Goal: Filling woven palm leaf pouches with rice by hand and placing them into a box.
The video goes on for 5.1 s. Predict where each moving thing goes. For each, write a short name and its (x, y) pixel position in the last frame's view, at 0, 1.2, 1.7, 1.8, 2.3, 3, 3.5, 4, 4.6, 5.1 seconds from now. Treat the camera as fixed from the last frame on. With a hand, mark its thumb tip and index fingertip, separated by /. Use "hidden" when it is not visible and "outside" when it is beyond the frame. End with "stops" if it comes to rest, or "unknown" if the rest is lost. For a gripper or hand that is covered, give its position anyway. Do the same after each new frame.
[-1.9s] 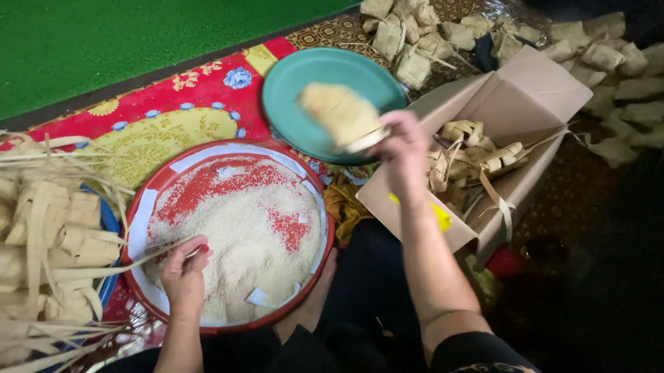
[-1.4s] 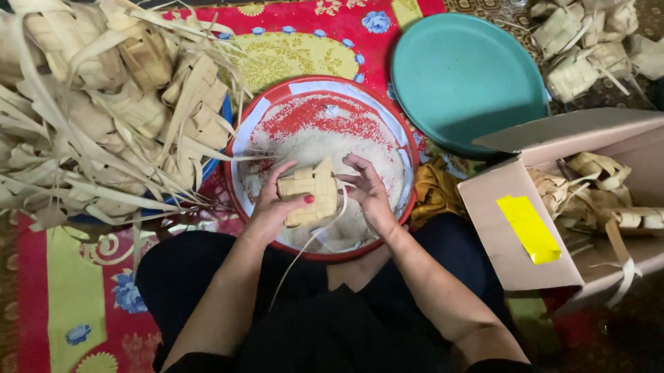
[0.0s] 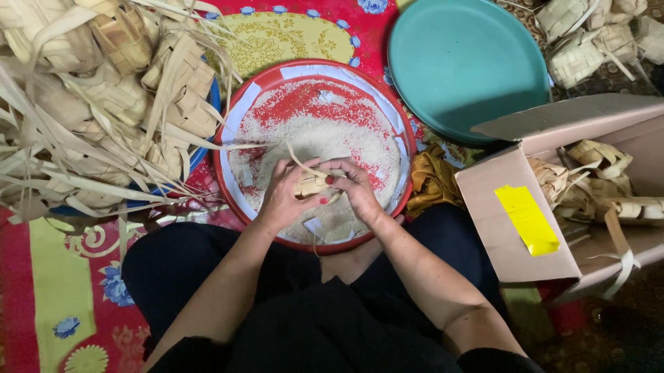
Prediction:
woven palm leaf pouch: (311, 184) (311, 191) (307, 195) (307, 196) (310, 193) (308, 193) (303, 201) (301, 202) (303, 198) (303, 192)
left hand: (320, 196)/(315, 162) (308, 176)/(313, 176) (305, 168)/(307, 173) (306, 165)/(302, 167) (319, 181)/(311, 174) (323, 186)/(317, 183) (308, 171)/(305, 173) (310, 170)/(310, 172) (323, 192)/(316, 170) (313, 184)/(323, 172)
right hand: (327, 181)/(321, 165) (327, 180)/(317, 169) (326, 186)/(317, 172) (324, 187)/(315, 173) (324, 183)/(326, 166) (323, 186)/(324, 172) (313, 194)/(313, 184) (311, 188)/(309, 180) (318, 178)/(321, 179) (320, 165)/(322, 165)

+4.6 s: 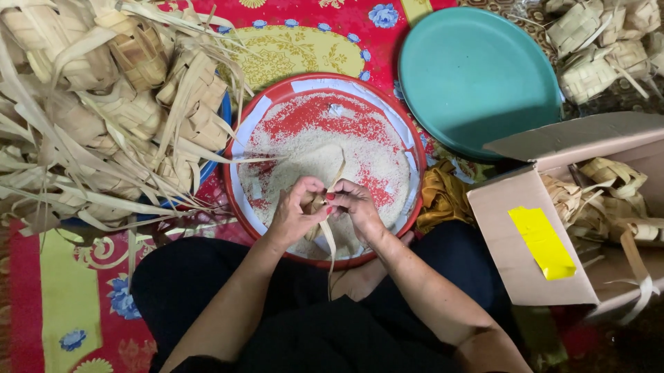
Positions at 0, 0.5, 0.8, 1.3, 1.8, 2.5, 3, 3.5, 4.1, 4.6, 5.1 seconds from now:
woven palm leaf pouch: (312, 216) (312, 209) (303, 209) (256, 170) (288, 190) (290, 189) (283, 187) (285, 187) (286, 191) (289, 192) (292, 186)
left hand: (333, 210)/(326, 187) (324, 202)/(334, 191) (308, 199)/(310, 179) (251, 160)/(242, 138) (298, 180)/(297, 160) (309, 175)/(310, 156) (308, 176)/(312, 156) (315, 177)/(315, 156) stops
right hand: (328, 196)/(330, 196) (330, 182)/(332, 182) (355, 170)/(354, 160) (308, 188)/(315, 160) (324, 163)/(322, 154) (350, 117)/(327, 127) (310, 211)/(307, 186) (350, 134)/(342, 136) (322, 188)/(323, 175) (344, 161)/(341, 158) (336, 145)/(326, 146)

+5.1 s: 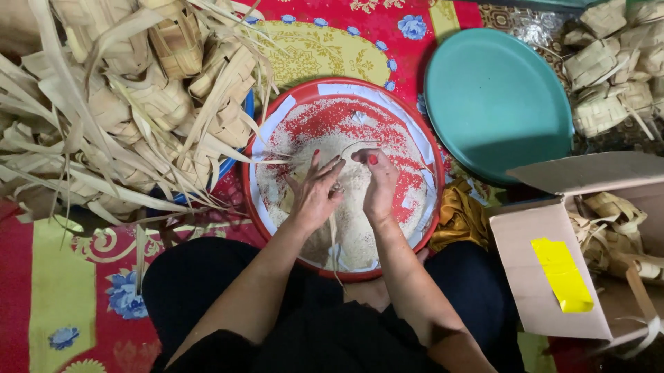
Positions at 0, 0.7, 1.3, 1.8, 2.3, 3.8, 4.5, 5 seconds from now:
left hand: (337, 191)/(343, 163) (342, 186)/(343, 161) (339, 189)/(344, 161) (331, 180)/(330, 152) (338, 187)/(339, 161) (334, 189)/(338, 160) (333, 187)/(333, 155) (334, 189)/(335, 162)
right hand: (372, 158)/(358, 157) (370, 174)/(367, 163) (392, 146)/(366, 148) (322, 214)/(325, 194) (386, 145)/(374, 142) (393, 141)/(373, 142) (320, 215)/(324, 195) (388, 138)/(371, 141)

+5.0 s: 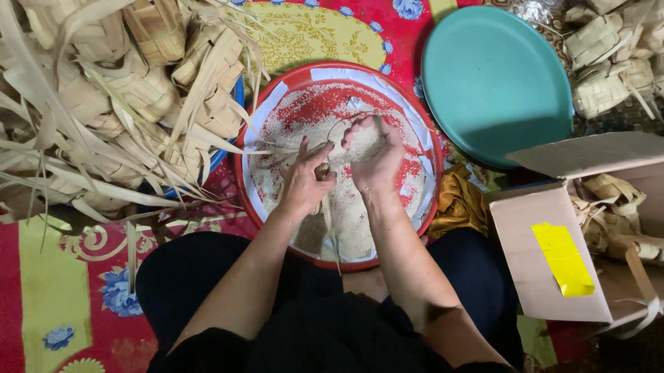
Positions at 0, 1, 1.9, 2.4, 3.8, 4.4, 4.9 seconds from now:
left hand: (329, 175)/(330, 147) (331, 175)/(331, 148) (335, 169)/(329, 132) (330, 170)/(323, 131) (342, 175)/(350, 167) (331, 173)/(336, 143) (339, 179)/(346, 146)
right hand: (384, 120)/(366, 124) (332, 179)/(334, 177) (349, 162)/(348, 147) (336, 185)/(336, 170) (335, 144)/(333, 147) (312, 210)/(314, 182) (376, 141)/(368, 135)

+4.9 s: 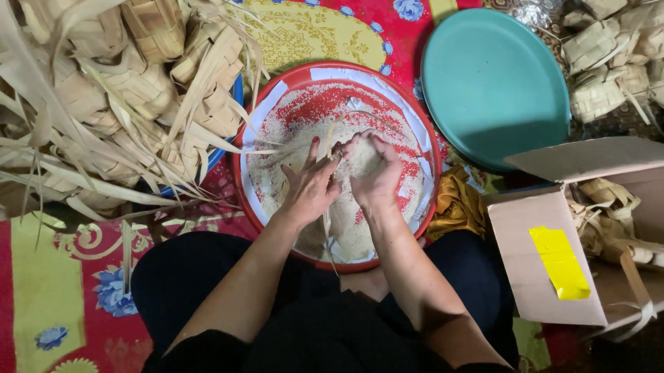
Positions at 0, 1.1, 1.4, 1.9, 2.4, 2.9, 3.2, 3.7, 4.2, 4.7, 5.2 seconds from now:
left hand: (336, 180)/(343, 148) (328, 177)/(334, 143) (333, 178)/(337, 144) (330, 179)/(336, 145) (324, 173)/(327, 136) (332, 181)/(338, 148) (334, 181)/(338, 145) (333, 180)/(338, 142) (331, 179)/(338, 141) (331, 180)/(335, 152) (339, 172)/(341, 133)
right hand: (373, 142)/(365, 136) (330, 194)/(331, 176) (369, 147)/(360, 135) (371, 143)/(351, 135) (306, 220)/(309, 191) (381, 138)/(368, 134) (388, 135)/(362, 136) (333, 171)/(347, 145) (349, 176)/(345, 174) (379, 135)/(356, 133) (348, 148)/(332, 141)

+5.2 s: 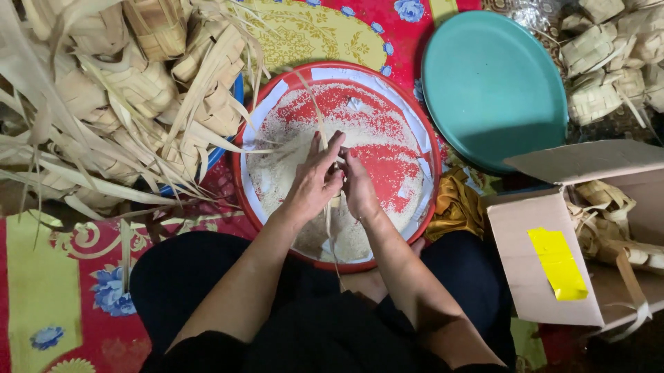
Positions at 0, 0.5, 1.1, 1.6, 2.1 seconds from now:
woven palm leaf pouch: (328, 186) (324, 178) (335, 178) (326, 167) (335, 181)
left hand: (339, 172)/(341, 134) (344, 186)/(313, 129) (354, 200)/(341, 163) (344, 185)/(319, 143) (345, 198)/(336, 168)
right hand: (348, 148)/(332, 142) (389, 172)/(408, 159) (374, 140)/(400, 122) (359, 115)/(374, 94) (316, 138)/(306, 120)

